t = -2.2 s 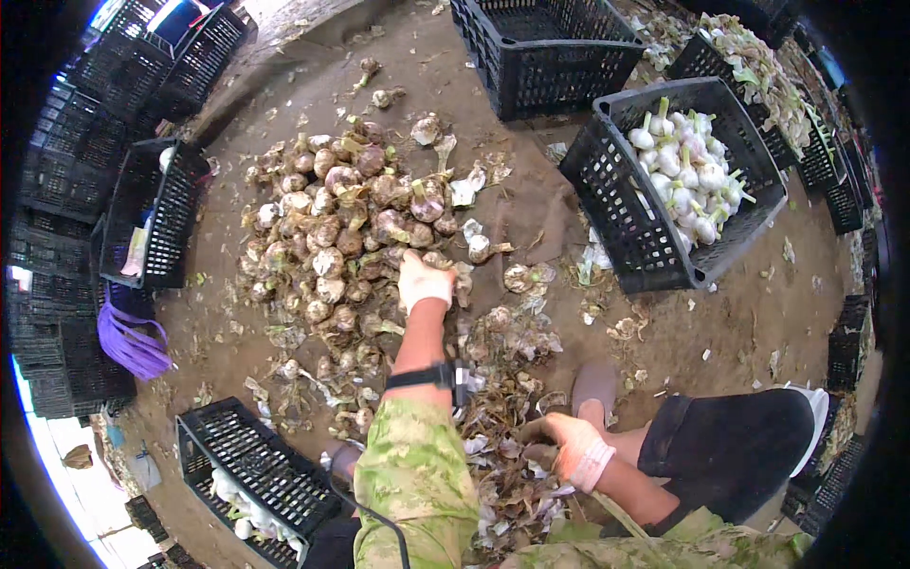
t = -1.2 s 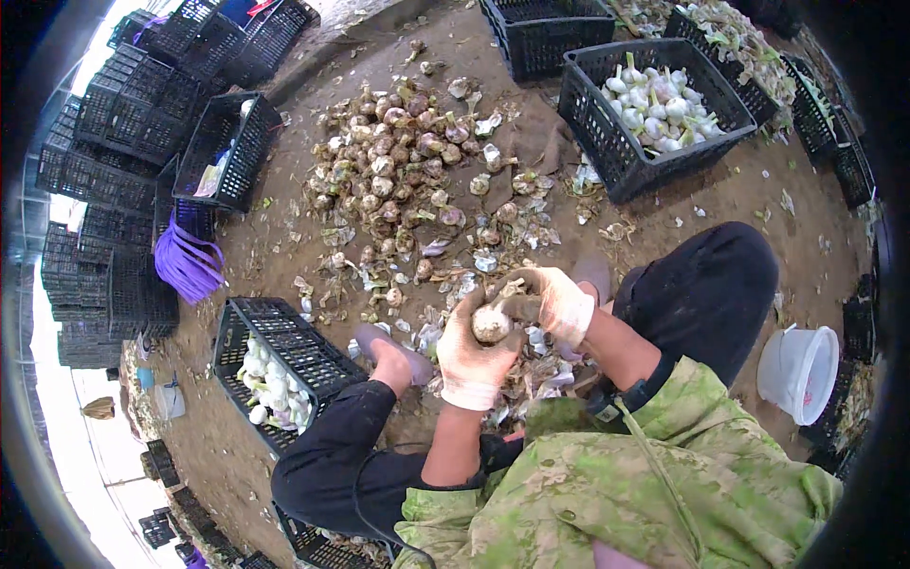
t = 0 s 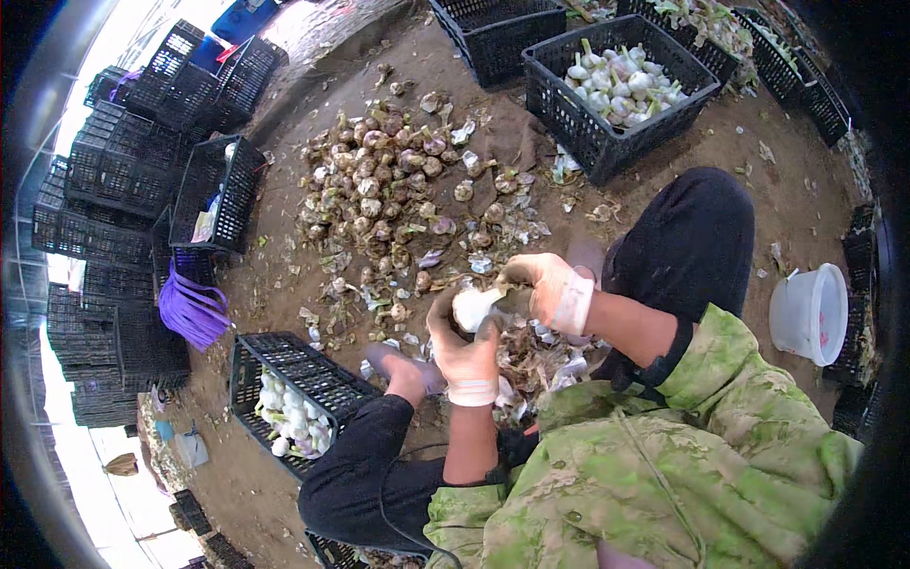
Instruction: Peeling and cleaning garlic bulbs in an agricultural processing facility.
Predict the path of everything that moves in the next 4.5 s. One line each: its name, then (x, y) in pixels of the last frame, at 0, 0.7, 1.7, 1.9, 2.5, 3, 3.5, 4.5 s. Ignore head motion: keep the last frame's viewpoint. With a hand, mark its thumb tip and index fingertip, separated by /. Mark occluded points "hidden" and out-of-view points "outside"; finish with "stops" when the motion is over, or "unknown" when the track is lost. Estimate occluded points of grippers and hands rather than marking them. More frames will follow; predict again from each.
garlic bulb: (473, 307) (412, 333) (500, 303) (500, 305) (518, 285) (584, 59) hidden hidden
garlic bulb: (422, 282) (422, 282) (422, 282) (422, 282) (422, 282) (422, 282) (422, 282) (452, 279)
heap of garlic peels: (529, 363) (529, 363) (529, 363) (529, 363) (529, 363) (529, 363) (508, 390) (502, 354)
left hand: (496, 317)/(453, 290) (370, 332)/(400, 306) (458, 316)/(452, 311) (487, 313)/(474, 308) (480, 316)/(471, 308) (460, 287)/(457, 281) (509, 377)/(505, 351) (459, 289)/(433, 273)
right hand: (502, 298)/(495, 288) (521, 328)/(506, 304) (513, 326)/(486, 295) (513, 324)/(493, 293) (537, 306)/(518, 297) (577, 183)/(547, 158) (549, 393)/(548, 394) (461, 273)/(464, 272)

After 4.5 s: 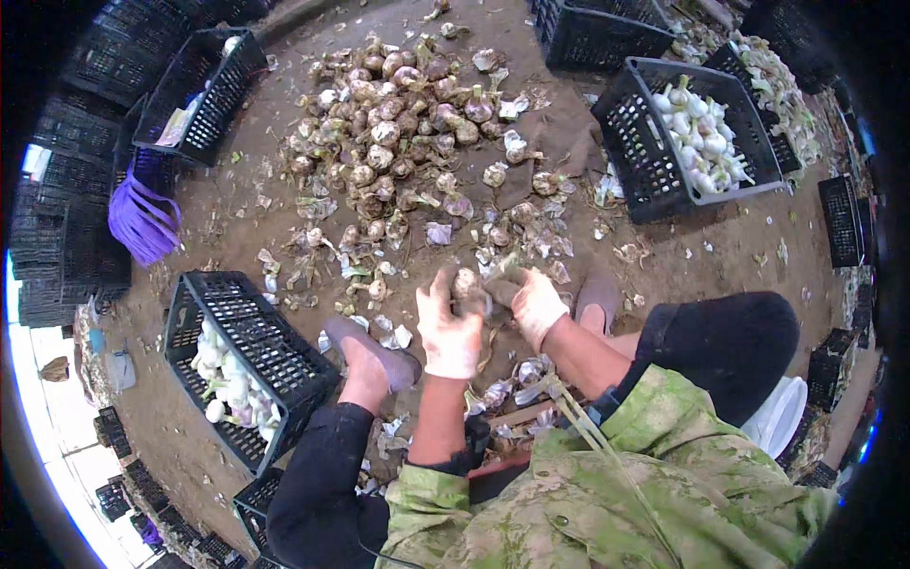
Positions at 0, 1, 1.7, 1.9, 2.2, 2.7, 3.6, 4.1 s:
garlic bulb: (466, 284) (489, 389) (288, 430) outside hidden hidden hidden hidden
garlic bulb: hidden hidden hidden hidden hidden (501, 103) (522, 307) (494, 394)
left hand: (472, 300)/(448, 273) (503, 440)/(480, 371) (270, 485)/(262, 451) (212, 535)/(202, 512) (344, 325)/(346, 311) (470, 312)/(463, 297) (529, 314)/(497, 266) (535, 423)/(487, 366)
right hand: (483, 286)/(483, 281) (525, 375)/(507, 369) (566, 258)/(556, 251) (547, 328)/(532, 306) (518, 321)/(512, 301) (508, 115)/(500, 111) (529, 265)/(529, 261) (526, 369)/(516, 349)

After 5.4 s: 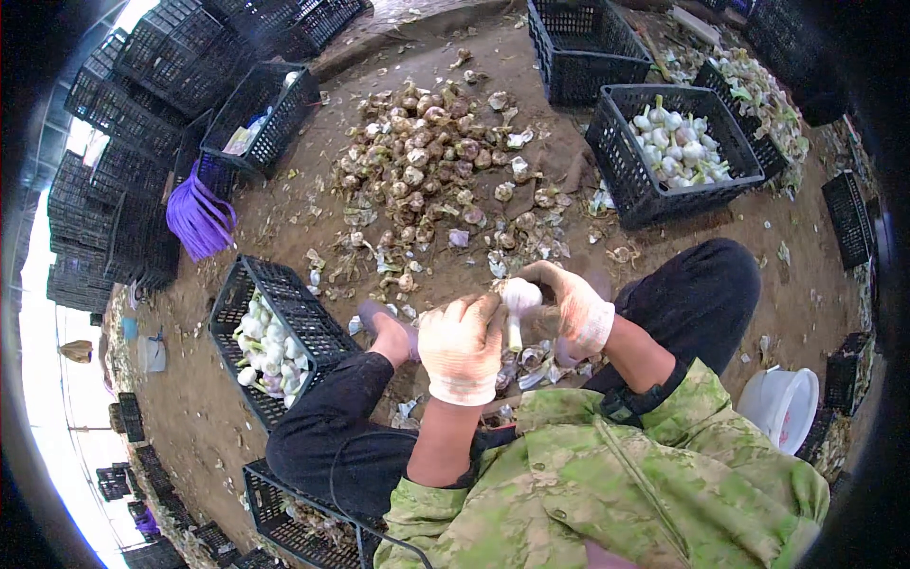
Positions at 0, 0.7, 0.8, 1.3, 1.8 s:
garlic bulb: (520, 296) (510, 303) (515, 302) (494, 330) (239, 330)
left hand: (493, 315)/(492, 300) (441, 302)/(433, 289) (397, 306)/(394, 287) (522, 337)/(491, 296) (308, 282)/(322, 275)
right hand: (521, 317)/(514, 280) (523, 324)/(511, 302) (533, 312)/(512, 290) (527, 327)/(514, 312) (529, 240)/(515, 243)

